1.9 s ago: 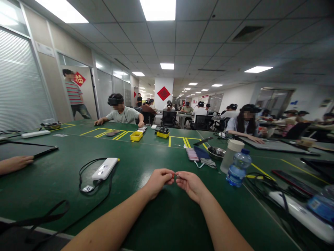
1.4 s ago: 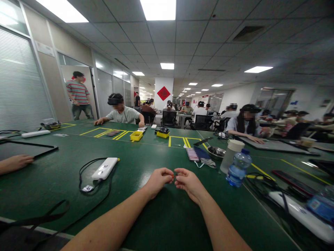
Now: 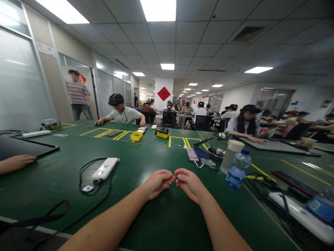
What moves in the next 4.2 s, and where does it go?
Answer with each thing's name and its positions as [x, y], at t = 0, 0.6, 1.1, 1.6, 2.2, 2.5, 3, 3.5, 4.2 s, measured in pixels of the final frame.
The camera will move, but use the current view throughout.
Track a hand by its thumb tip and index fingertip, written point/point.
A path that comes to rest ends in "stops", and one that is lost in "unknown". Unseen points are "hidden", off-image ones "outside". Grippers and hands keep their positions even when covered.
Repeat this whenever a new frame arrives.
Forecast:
right hand: [178, 178]/[176, 174] [182, 175]/[179, 171] [177, 177]/[175, 174] [176, 177]/[174, 174] [183, 170]/[183, 170] [182, 170]/[182, 171] [181, 172]/[180, 172] [182, 172]/[181, 172] [177, 177]/[175, 173]

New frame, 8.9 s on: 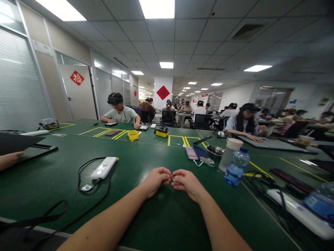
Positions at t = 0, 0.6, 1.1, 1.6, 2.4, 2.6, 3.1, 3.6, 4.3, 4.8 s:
right hand: [175, 179]/[173, 175] [175, 178]/[173, 174] [178, 175]/[176, 172] [178, 175]/[176, 171] [178, 175]/[176, 172] [178, 175]/[176, 172] [176, 175]/[175, 172] [177, 176]/[175, 172] [177, 172]/[174, 174] [174, 179]/[174, 176]

